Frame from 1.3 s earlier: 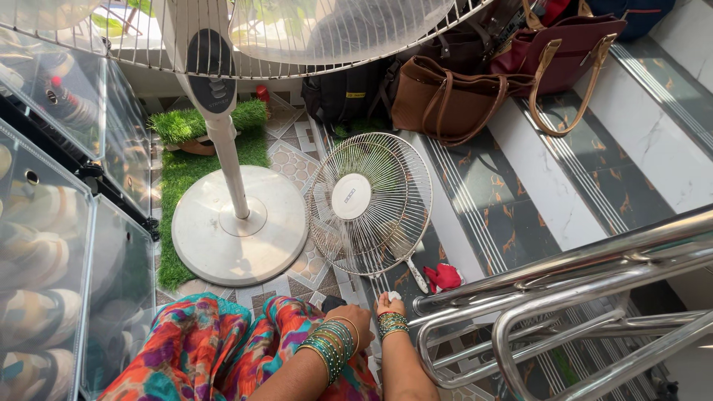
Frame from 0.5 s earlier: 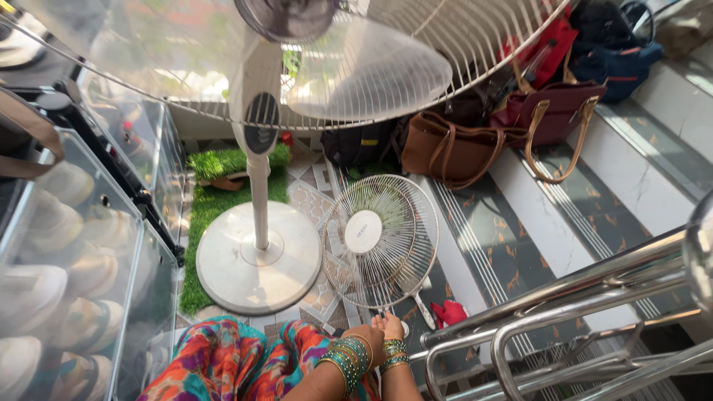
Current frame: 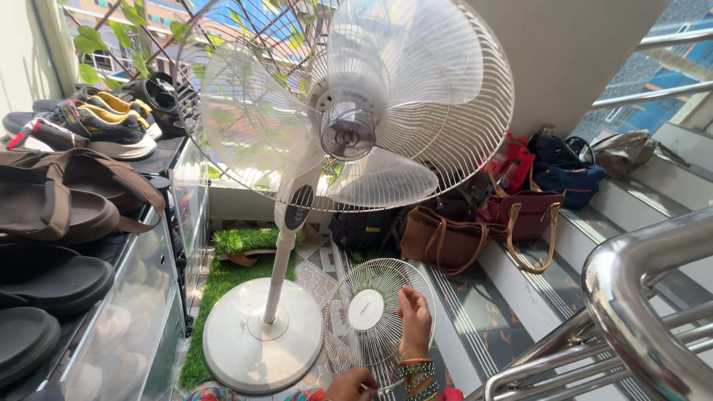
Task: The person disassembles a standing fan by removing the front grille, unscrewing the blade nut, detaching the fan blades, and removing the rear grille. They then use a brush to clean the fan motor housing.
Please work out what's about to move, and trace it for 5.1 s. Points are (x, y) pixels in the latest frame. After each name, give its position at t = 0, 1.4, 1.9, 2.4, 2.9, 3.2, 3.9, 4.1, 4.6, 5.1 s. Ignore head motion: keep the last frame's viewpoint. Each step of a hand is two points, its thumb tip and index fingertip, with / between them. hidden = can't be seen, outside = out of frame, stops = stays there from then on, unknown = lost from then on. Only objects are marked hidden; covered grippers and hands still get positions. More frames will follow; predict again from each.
left hand: (373, 389)/(374, 384) (353, 137)/(326, 109) (347, 160)/(329, 116) (344, 150)/(331, 113) (342, 153)/(332, 116) (339, 157)/(331, 118) (343, 152)/(328, 118) (339, 148)/(328, 117) (340, 151)/(329, 114) (341, 151)/(326, 109)
right hand: (402, 293)/(403, 287) (350, 169)/(375, 134) (339, 159)/(378, 126) (345, 156)/(374, 124) (339, 151)/(373, 128) (340, 147)/(371, 133) (350, 146)/(371, 129) (350, 146)/(373, 126) (345, 159)/(378, 125) (343, 155)/(374, 125)

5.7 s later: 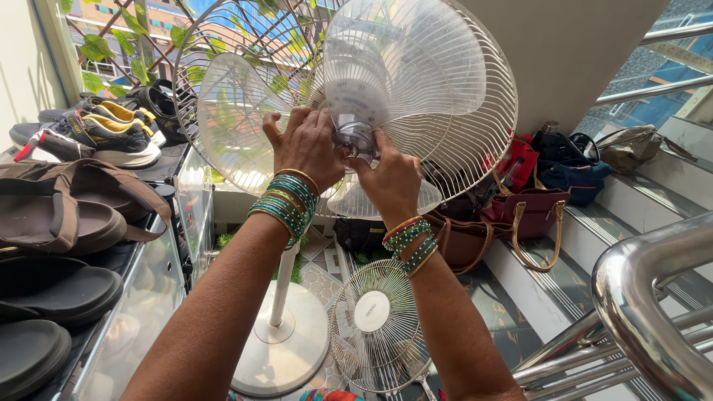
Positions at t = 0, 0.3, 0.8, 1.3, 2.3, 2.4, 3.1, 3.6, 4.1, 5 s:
left hand: (339, 153)/(327, 119) (338, 155)/(327, 122) (333, 154)/(325, 121) (347, 159)/(334, 124) (347, 156)/(341, 125) (348, 155)/(340, 124) (339, 153)/(335, 119) (331, 155)/(331, 120) (326, 172)/(321, 117) (319, 169)/(316, 115)
right hand: (339, 161)/(373, 131) (340, 162)/(371, 133) (338, 158)/(374, 131) (474, 129)/(530, 120) (476, 119)/(517, 107) (459, 126)/(522, 113) (493, 123)/(497, 119) (492, 125)/(496, 118) (379, 170)/(412, 144) (320, 164)/(364, 153)

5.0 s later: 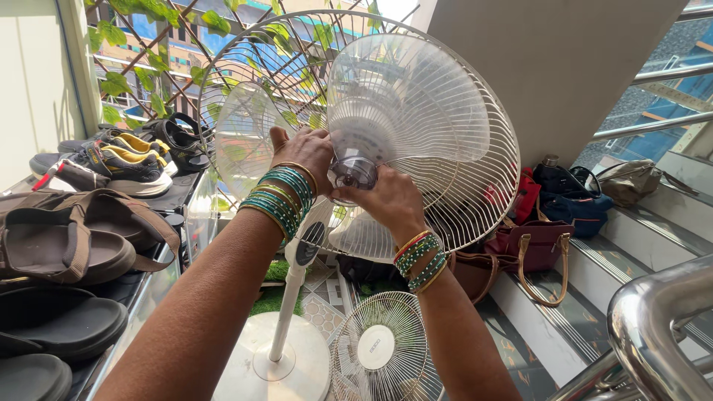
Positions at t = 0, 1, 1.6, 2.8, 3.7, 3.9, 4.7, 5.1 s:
left hand: (331, 201)/(330, 150) (345, 187)/(377, 164) (347, 188)/(373, 164) (346, 201)/(338, 168) (347, 179)/(338, 161) (348, 183)/(339, 165) (348, 189)/(342, 174) (351, 191)/(347, 175)
right hand: (333, 197)/(375, 186) (493, 166)/(497, 162) (496, 168)/(496, 167) (493, 166)/(493, 162) stops

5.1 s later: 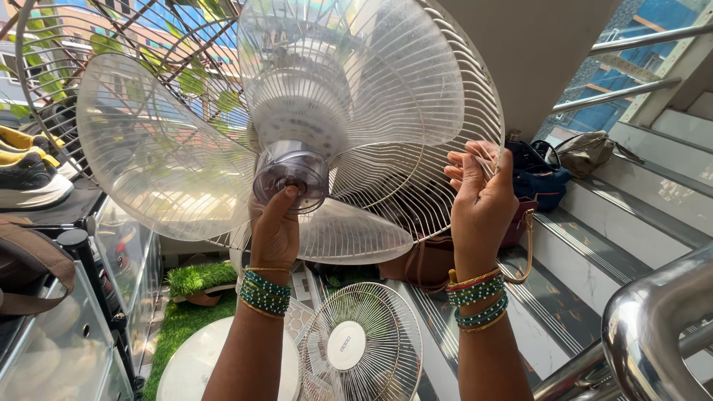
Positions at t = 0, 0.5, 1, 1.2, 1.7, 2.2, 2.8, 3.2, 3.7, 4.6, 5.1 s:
translucent three-blade fan propeller: (291, 178) (285, 180) (281, 180) (288, 180) (293, 176) (304, 180) (301, 185) (304, 179) (310, 181) (299, 183) (309, 182)
white standing fan with rear wire grille: (299, 118) (290, 124) (290, 124) (293, 125) (298, 123) (303, 129) (292, 131) (294, 125) (295, 126) (300, 124) (314, 125)
left hand: (290, 189)/(285, 168) (262, 257)/(254, 246) (245, 140)/(273, 134) (248, 145)/(272, 139) (247, 147)/(252, 136) (255, 149)/(266, 134) (37, 80)/(1, 24) outside/(33, 17) outside/(42, 22) outside/(43, 31) (28, 179)/outside
right hand: (469, 152)/(474, 139) (338, 220)/(362, 171) (305, 217)/(308, 146) (301, 208)/(290, 155) (304, 211)/(287, 158) (326, 209)/(304, 160) (313, 230)/(325, 167) (338, 223)/(334, 203) (339, 233)/(335, 191) (321, 224)/(314, 159) (331, 228)/(315, 158)

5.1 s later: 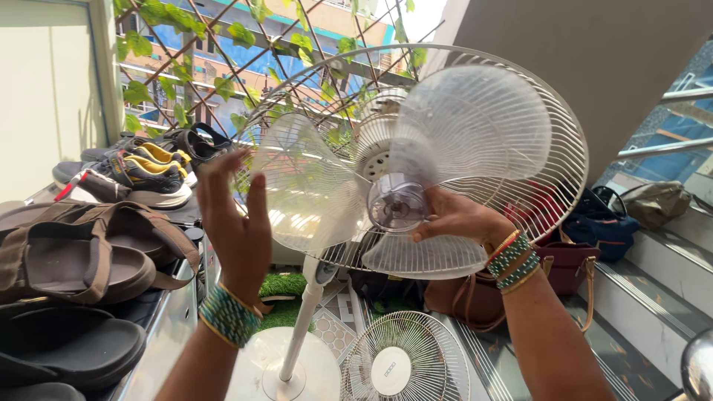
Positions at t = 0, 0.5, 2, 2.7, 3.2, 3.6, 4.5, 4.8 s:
translucent three-blade fan propeller: (398, 202) (413, 201) (435, 198) (428, 199) (419, 200) (403, 205) (406, 200) (399, 198)
white standing fan with rear wire grille: (393, 159) (412, 158) (434, 153) (426, 155) (414, 160) (399, 161) (406, 148) (407, 147)
left hand: (260, 180)/(249, 159) (288, 320)/(293, 316) (285, 330)/(291, 327) (283, 331)/(288, 328) (284, 328)/(286, 322) (337, 207)/(347, 193) (402, 152)/(403, 155) (394, 156)/(416, 158)
right hand: (416, 237)/(402, 185) (445, 213)/(439, 193) (448, 200)/(461, 194) (433, 198)/(443, 190) (438, 200)/(441, 191) (431, 197)/(430, 192) (426, 195)/(423, 175) (438, 205)/(427, 182)

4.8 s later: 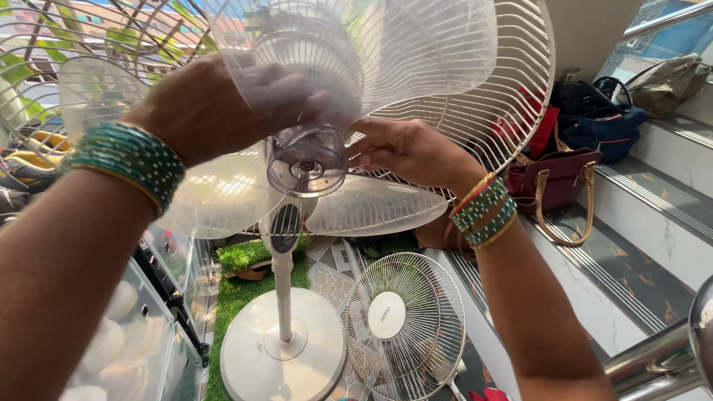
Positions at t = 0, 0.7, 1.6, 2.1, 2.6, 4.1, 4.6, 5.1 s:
translucent three-blade fan propeller: (308, 159) (305, 160) (303, 162) (300, 159) (304, 161) (302, 170) (292, 165) (300, 167)
white standing fan with rear wire grille: (303, 84) (305, 84) (303, 84) (298, 83) (296, 95) stops
left hand: (282, 102)/(314, 99) (298, 112)/(344, 102) (299, 110)/(351, 106) (234, 104)/(298, 89) (262, 151)/(290, 115) (238, 197)/(310, 100) (251, 207)/(246, 139) (283, 195)/(299, 144)
right hand: (361, 158)/(343, 130) (379, 189)/(370, 167) (379, 187)/(367, 167) (370, 193)/(363, 166) (311, 204)/(320, 132) (324, 203)/(306, 157) (317, 213)/(304, 135) (344, 164)/(325, 142)

